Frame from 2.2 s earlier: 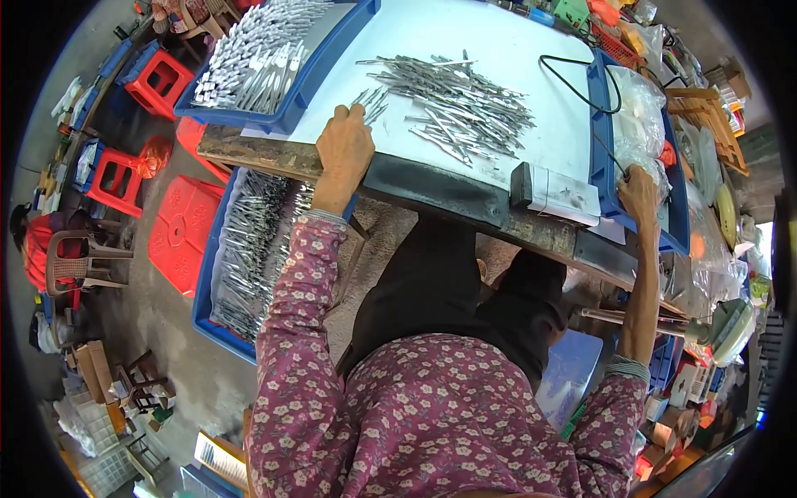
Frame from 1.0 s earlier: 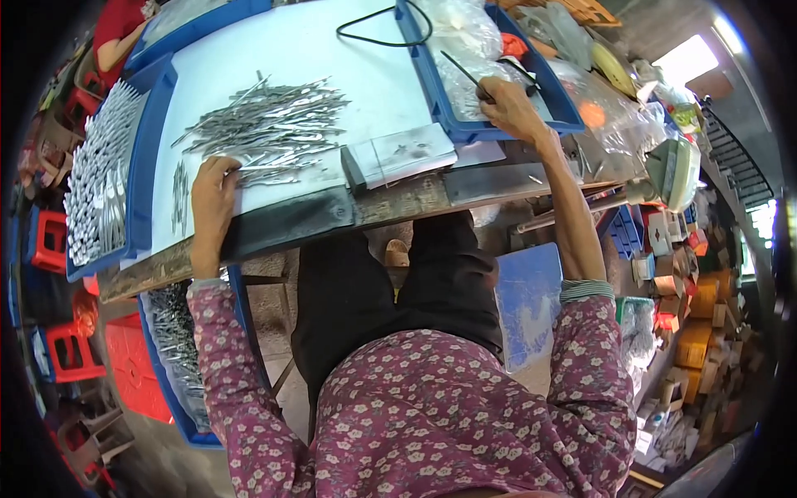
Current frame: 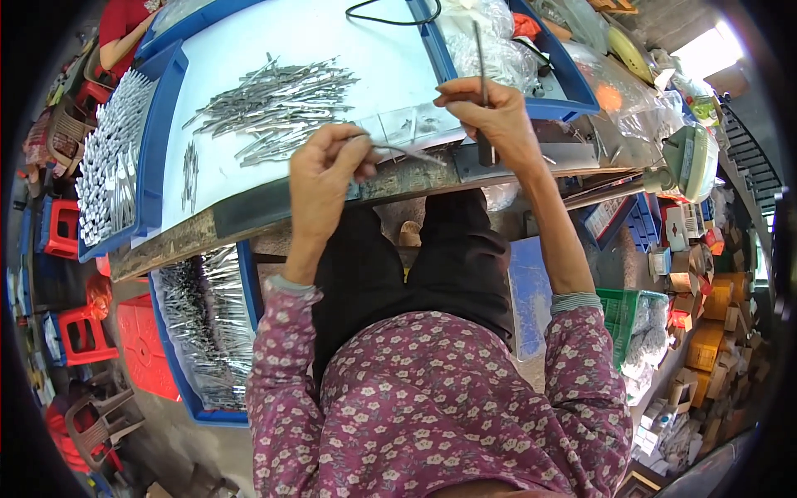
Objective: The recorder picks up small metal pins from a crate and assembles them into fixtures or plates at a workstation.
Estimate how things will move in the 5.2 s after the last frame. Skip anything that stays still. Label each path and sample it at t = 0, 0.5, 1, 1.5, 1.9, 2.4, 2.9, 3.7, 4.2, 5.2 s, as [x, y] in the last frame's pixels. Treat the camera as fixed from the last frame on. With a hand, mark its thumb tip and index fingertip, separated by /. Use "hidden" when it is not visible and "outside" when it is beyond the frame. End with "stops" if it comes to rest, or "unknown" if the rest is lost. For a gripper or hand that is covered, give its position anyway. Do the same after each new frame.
metal file with dark handle: [483, 92] [459, 102] [426, 134] [470, 126] [430, 158] [424, 189] [415, 177] [423, 78] [421, 95] [541, 91]
thin metal pin: [398, 151] [386, 160] [380, 171] [401, 181] [388, 180] [383, 180] [379, 168] [393, 139] [393, 139] [415, 134]
small white plastic sleeve: hidden hidden hidden [429, 140] [408, 182] [389, 179] [390, 167] hidden hidden hidden
left hand: [359, 140]/[364, 135] [352, 150]/[356, 149] [346, 163]/[350, 160] [370, 166]/[374, 166] [375, 170]/[380, 171] [374, 170]/[381, 172] [374, 157]/[380, 160] [385, 142]/[383, 137] [389, 141]/[386, 139] [408, 137]/[408, 131]
right hand: [454, 105]/[444, 92] [443, 125]/[436, 117] [438, 144]/[430, 133] [426, 148]/[432, 141] [414, 184]/[416, 178] [423, 196]/[409, 183] [430, 183]/[412, 169] [400, 95]/[397, 89] [403, 113]/[415, 105] [514, 91]/[520, 94]

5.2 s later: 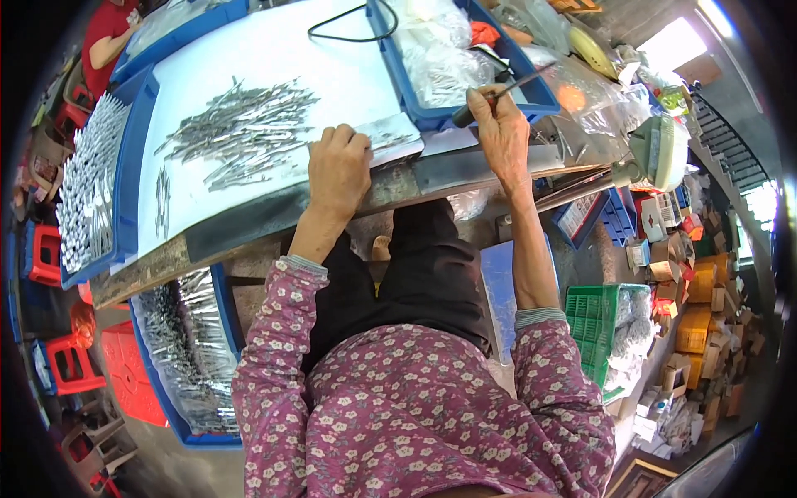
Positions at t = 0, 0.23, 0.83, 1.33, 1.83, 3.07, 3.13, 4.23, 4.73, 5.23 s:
metal file with dark handle: [501, 93] [462, 64] [438, 69] [436, 71] [435, 66] [466, 72] [458, 81] [366, 229] [367, 209] [384, 112]
thin metal pin: [377, 146] [372, 137] [203, 185] [165, 182] hidden hidden hidden hidden hidden hidden
thin metal pin: hidden hidden hidden hidden [224, 165] [218, 171] [231, 173] [339, 196] [339, 185] [366, 147]
small white plastic sleeve: hidden hidden hidden hidden hidden [439, 84] [432, 90] [350, 197] [349, 185] hidden
left hand: [370, 148]/[369, 143] [358, 148]/[354, 145] [198, 201]/[196, 200] [173, 203]/[173, 195] [218, 172]/[216, 163] [197, 184]/[199, 176] [208, 186]/[211, 175] [327, 183]/[338, 188] [331, 173]/[338, 178] [352, 150]/[350, 145]
right hand: [473, 96]/[480, 99] [469, 82]/[465, 75] [447, 77]/[452, 74] [447, 78]/[449, 73] [442, 74]/[447, 70] [439, 92]/[435, 78] [432, 99]/[428, 86] [388, 218]/[369, 204] [392, 199]/[371, 189] [391, 129]/[383, 118]

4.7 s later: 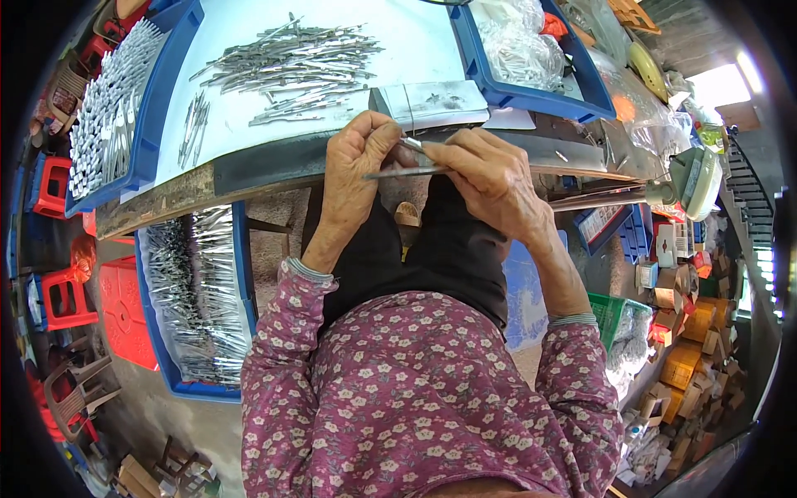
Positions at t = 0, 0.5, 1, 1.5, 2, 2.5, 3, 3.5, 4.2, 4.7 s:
metal file with dark handle: [427, 171] [454, 78] [473, 60] [522, 57] [572, 84] [509, 47] [507, 54] [506, 52] [527, 54] [550, 64]
thin metal pin: [402, 139] [428, 109] [423, 110] [428, 109] [435, 105] [437, 104] [257, 117] [197, 113] hidden hidden
thin metal pin: hidden hidden hidden hidden hidden hidden hidden hidden [297, 97] [279, 97]
left hand: [398, 125]/[401, 132] [413, 109]/[411, 103] [415, 111]/[413, 110] [413, 112]/[412, 109] [419, 110]/[419, 103] [423, 109]/[422, 104] [250, 128]/[249, 125] [204, 133]/[205, 127] [284, 104]/[286, 95] [265, 104]/[264, 98]
right hand: [454, 166]/[437, 150] [457, 96]/[452, 83] [446, 77]/[457, 64] [480, 58]/[489, 62] [539, 78]/[540, 83] [515, 64]/[514, 59] [519, 65]/[522, 61] [517, 66]/[522, 61] [531, 69]/[539, 72] [532, 74]/[526, 58]

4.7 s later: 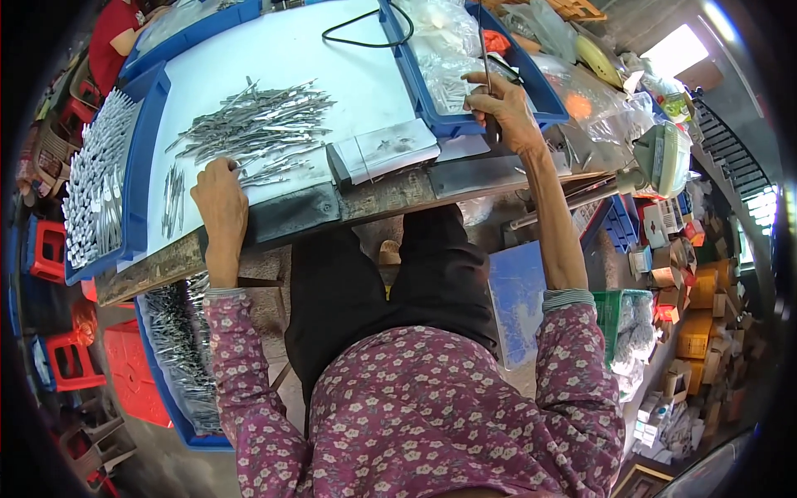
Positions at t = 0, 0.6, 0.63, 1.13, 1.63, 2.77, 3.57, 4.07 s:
metal file with dark handle: [488, 85] [451, 124] [446, 131] [391, 231] [392, 230] [415, 103] [452, 110] [481, 83]
thin metal pin: [245, 164] [366, 189] [369, 191] [363, 196] [364, 197] [378, 156] [381, 157] [399, 148]
small white plastic sleeve: hidden [418, 151] [414, 156] [377, 198] [375, 198] hidden hidden hidden
left hand: [234, 173]/[233, 167] [339, 191]/[339, 181] [344, 192]/[343, 182] [361, 198]/[367, 191] [364, 197]/[367, 189] [369, 159]/[367, 153] [368, 158]/[367, 157] [387, 153]/[386, 150]
right hand: [472, 99]/[465, 84] [422, 151]/[423, 136] [419, 159]/[420, 144] [411, 218]/[394, 198] [417, 218]/[390, 198] [384, 124]/[393, 111] [421, 117]/[430, 118] [482, 97]/[481, 90]

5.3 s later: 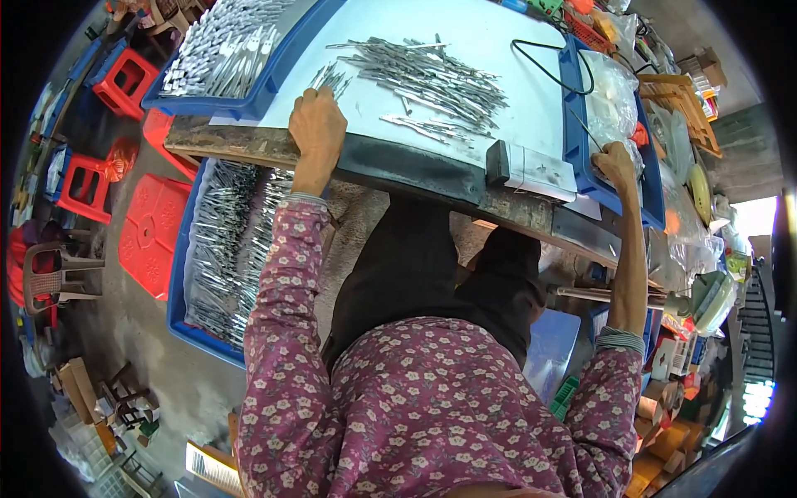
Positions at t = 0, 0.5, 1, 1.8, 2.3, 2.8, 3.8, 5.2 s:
metal file with dark handle: [599, 148] [604, 154] [615, 149] [550, 207] [526, 234] [532, 209] [593, 153] [616, 153]
thin metal pin: hidden hidden [436, 124] [512, 176] [523, 189] [523, 179] [527, 171] [546, 174]
left hand: [329, 102]/[328, 100] [420, 123]/[423, 114] [432, 119]/[427, 115] [505, 157]/[504, 160] [522, 172]/[519, 179] [522, 163]/[521, 172] [517, 168]/[517, 166] [534, 175]/[534, 171]
right hand: [598, 159]/[604, 164] [605, 167]/[609, 167] [599, 164]/[599, 163] [543, 207]/[545, 189] [541, 228]/[544, 208] [549, 218]/[544, 199] [566, 153]/[574, 149] [614, 169]/[614, 161]

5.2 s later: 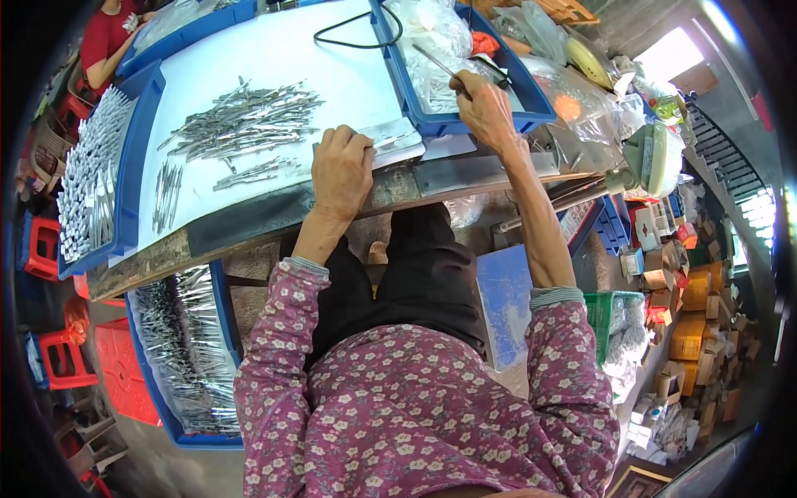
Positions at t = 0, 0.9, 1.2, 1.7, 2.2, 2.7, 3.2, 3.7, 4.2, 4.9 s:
metal file with dark handle: [453, 76] [451, 86] [449, 86] [454, 75] [421, 110] [419, 122] [418, 133] [416, 142] [389, 195] [377, 258]
thin metal pin: [381, 144] [163, 188] [162, 183] hidden hidden hidden hidden hidden hidden hidden
thin metal pin: hidden hidden hidden hidden hidden hidden [260, 172] [225, 175] [347, 194] [345, 223]
small white plastic sleeve: hidden hidden hidden hidden [389, 126] [386, 147] [386, 151] [380, 149] [356, 179] hidden
left hand: [369, 152]/[367, 149] [172, 202]/[172, 202] [179, 194]/[177, 188] [245, 178]/[243, 169] [246, 182]/[245, 178] [248, 179]/[245, 169] [248, 179]/[242, 171] [236, 162]/[237, 162] [339, 208]/[342, 175] [353, 234]/[378, 176]
right hand: [459, 93]/[456, 85] [459, 95]/[463, 89] [461, 94]/[462, 89] [455, 96]/[458, 96] [393, 141]/[386, 125] [397, 144]/[385, 138] [389, 156]/[382, 147] [381, 165]/[370, 143] [386, 194]/[367, 174] [392, 232]/[362, 221]

